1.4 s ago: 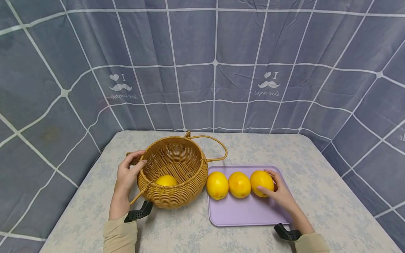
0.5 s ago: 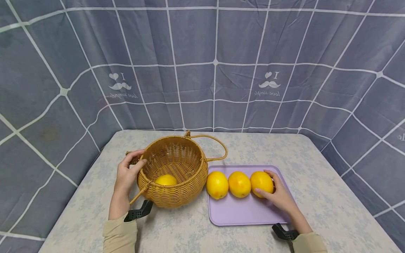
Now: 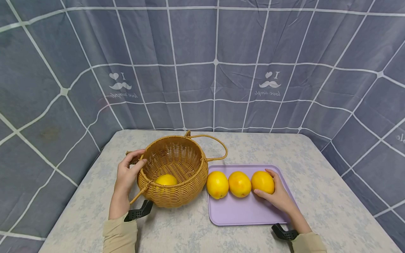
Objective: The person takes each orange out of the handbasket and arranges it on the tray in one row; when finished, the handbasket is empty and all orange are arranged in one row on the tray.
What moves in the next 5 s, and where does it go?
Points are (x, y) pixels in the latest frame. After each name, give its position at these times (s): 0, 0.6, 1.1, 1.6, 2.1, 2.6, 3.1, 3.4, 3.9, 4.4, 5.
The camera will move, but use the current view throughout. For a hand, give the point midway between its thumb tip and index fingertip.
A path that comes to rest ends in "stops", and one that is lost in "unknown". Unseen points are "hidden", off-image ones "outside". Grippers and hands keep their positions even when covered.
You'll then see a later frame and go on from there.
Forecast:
right hand: (260, 180) (260, 180) (258, 179) (257, 180) (257, 179) (257, 157) (224, 127) (192, 124) (156, 138) (152, 153) (153, 167)

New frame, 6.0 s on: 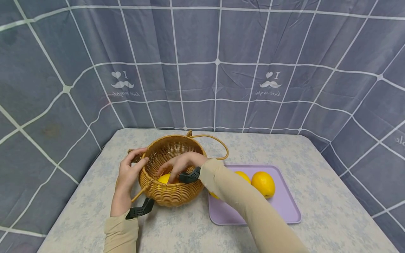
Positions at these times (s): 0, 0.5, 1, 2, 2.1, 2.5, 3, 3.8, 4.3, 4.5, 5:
orange: (166, 180) (165, 176) (165, 176) (164, 174) (163, 171) (167, 159) (199, 138) (275, 152) (288, 170) (288, 174) (285, 179)
right hand: (160, 180) (160, 176) (162, 176) (163, 174) (162, 171) (165, 158) (200, 137) (276, 148) (288, 163) (288, 168) (284, 172)

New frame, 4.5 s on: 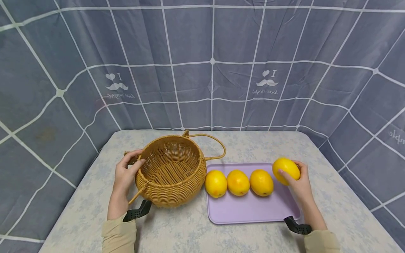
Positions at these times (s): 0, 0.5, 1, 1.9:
orange: (286, 171) (284, 177) (282, 178) (280, 180)
right hand: (286, 165) (283, 170) (281, 172) (280, 172)

